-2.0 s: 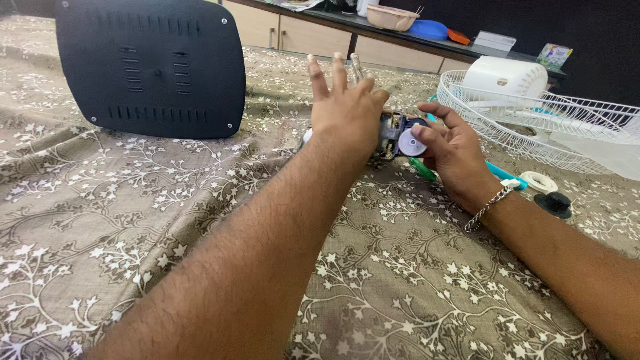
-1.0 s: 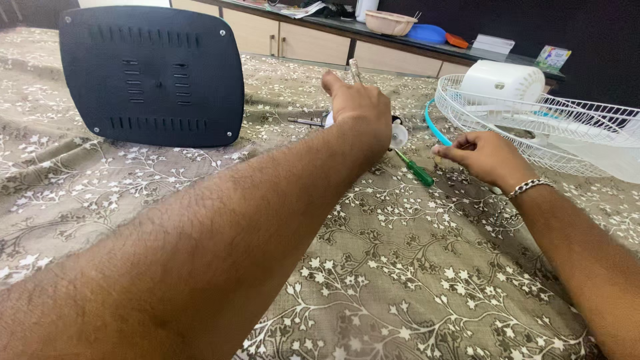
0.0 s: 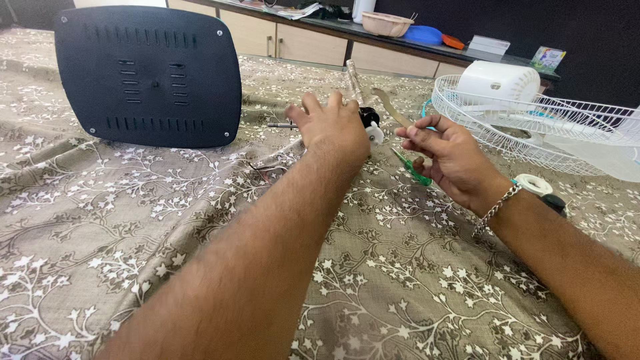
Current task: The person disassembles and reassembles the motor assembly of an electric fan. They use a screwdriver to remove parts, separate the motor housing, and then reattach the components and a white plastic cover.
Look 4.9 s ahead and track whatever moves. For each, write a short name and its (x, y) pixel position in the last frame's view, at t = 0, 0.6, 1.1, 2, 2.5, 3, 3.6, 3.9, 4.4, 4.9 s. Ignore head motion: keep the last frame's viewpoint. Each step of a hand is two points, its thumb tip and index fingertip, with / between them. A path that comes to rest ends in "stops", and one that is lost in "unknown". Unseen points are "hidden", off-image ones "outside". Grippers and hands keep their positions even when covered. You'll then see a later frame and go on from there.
fan motor assembly with white bracket: (345, 124) (336, 120) (336, 120) (340, 122) (353, 131) (351, 131) (345, 135) (339, 131) (351, 118) (351, 110)
curved flat metal link: (391, 108) (392, 114) (390, 140) (369, 161) (375, 147) (365, 154) (367, 152) (362, 151) (366, 150) (375, 137)
left hand: (358, 144)/(347, 104) (379, 121)/(386, 118) (384, 150)/(385, 140) (343, 153)/(314, 125) (351, 105)/(333, 109) (347, 99)/(338, 117) (324, 170)/(318, 119) (299, 144)/(310, 104) (332, 127)/(314, 93) (334, 96)/(326, 78)
right hand: (418, 130)/(418, 130) (409, 128)/(403, 124) (412, 130)/(399, 138) (389, 162)/(392, 159) (400, 145)/(394, 139) (388, 151)/(384, 149) (389, 143)/(386, 137) (384, 143)/(383, 135) (388, 142)/(386, 142) (397, 124)/(394, 127)

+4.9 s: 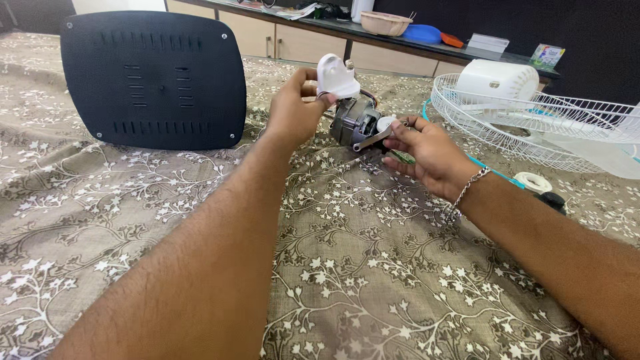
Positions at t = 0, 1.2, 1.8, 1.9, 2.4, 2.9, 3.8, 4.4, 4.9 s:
fan motor assembly with white bracket: (350, 113) (344, 100) (355, 107) (356, 106) (354, 109) (350, 113) stops
curved flat metal link: (374, 139) hidden (381, 150) (382, 149) (385, 151) (374, 148) (372, 140) (379, 135) (383, 133)
left hand: (333, 99)/(325, 81) (384, 127)/(370, 137) (371, 155)/(332, 90) (371, 151)/(333, 88) (368, 158)/(336, 94) (359, 153)/(335, 105) (374, 150)/(351, 115) (376, 147)/(357, 133) (376, 144)/(358, 130)

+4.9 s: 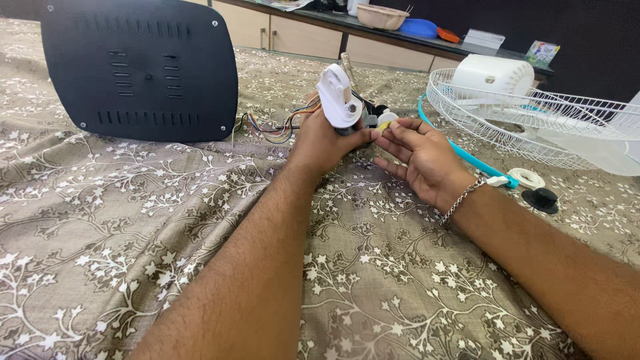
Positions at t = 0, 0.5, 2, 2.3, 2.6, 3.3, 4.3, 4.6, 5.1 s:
right hand: (397, 127)/(396, 124) (389, 128)/(398, 115) (456, 101)/(454, 104) (452, 135)/(454, 134) (463, 137)/(466, 135) (473, 150)/(475, 145) (498, 178)/(490, 167) (492, 190)/(487, 184) (489, 178)/(483, 164)

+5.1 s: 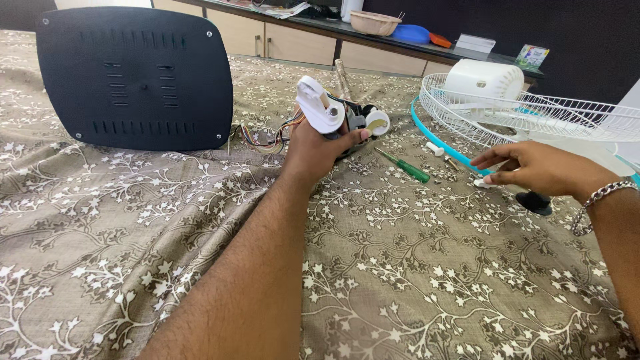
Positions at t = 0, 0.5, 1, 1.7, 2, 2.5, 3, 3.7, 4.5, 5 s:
curved flat metal link: (375, 124) (363, 111) stops
small white plastic knob: (435, 149) (435, 149) (435, 149) (435, 149) (435, 149) (435, 149) (435, 149) (435, 149) (440, 147) (419, 149)
left hand: (366, 138)/(344, 124) (354, 127)/(327, 119) (354, 126)/(322, 112) (355, 124)/(331, 125) (354, 124)/(328, 119) (354, 126)/(325, 116) (355, 125)/(328, 124) (354, 125)/(324, 114) (354, 126)/(322, 112) (354, 124)/(329, 120)
right hand: (483, 179)/(476, 165) (462, 181)/(459, 168) (445, 168)/(445, 155) (366, 203)/(359, 168) (372, 208)/(364, 176) (461, 158)/(455, 154) (484, 191)/(478, 182) (482, 172)/(474, 167) (444, 157)/(446, 153) (437, 153)/(427, 149)

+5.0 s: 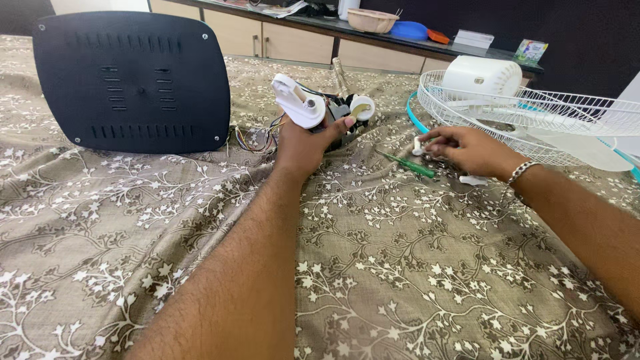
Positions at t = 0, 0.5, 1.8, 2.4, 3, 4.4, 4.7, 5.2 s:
small white plastic clip: (473, 180) (473, 180) (473, 180) (473, 180) (453, 163) (447, 167) stops
black round plastic cap: (532, 198) (532, 198) (532, 198) (532, 198) (532, 198) (464, 152) (445, 142) (445, 142)
white plastic ring nut: (521, 174) (521, 174) (521, 174) (521, 174) (521, 174) (521, 174) (521, 174) (494, 172)
left hand: (351, 124)/(325, 120) (349, 125)/(319, 114) (349, 122)/(318, 110) (349, 123)/(324, 123) (350, 123)/(325, 124) (348, 124)/(322, 120) (348, 125)/(321, 121) (348, 125)/(313, 112)
right hand: (435, 151)/(424, 147) (437, 170)/(434, 171) (459, 167)/(451, 162) (474, 161)/(462, 154) (502, 131)/(492, 126) (572, 136)/(560, 145) (539, 161)/(544, 161) (498, 144)/(494, 143)

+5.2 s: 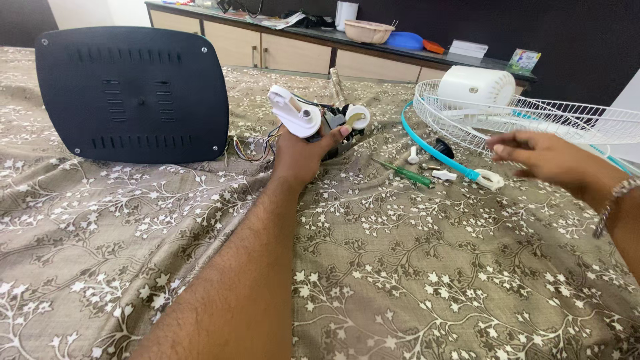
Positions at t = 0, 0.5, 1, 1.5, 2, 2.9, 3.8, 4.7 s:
black round plastic cap: (442, 149) (444, 147) (494, 180) (478, 188) (478, 188) (478, 188) (499, 183) hidden
white plastic ring nut: (489, 179) (501, 186) (501, 186) (501, 186) (501, 186) (501, 186) (501, 186) hidden
left hand: (346, 132)/(312, 120) (347, 130)/(313, 116) (347, 131)/(322, 129) (346, 132)/(319, 127) stops
right hand: (494, 151)/(490, 150) (448, 157)/(447, 140) (492, 170)/(487, 169) (469, 167)/(461, 165) (472, 163)/(466, 160) (471, 164)/(463, 162) (476, 173)/(474, 165) (432, 168)/(421, 164)

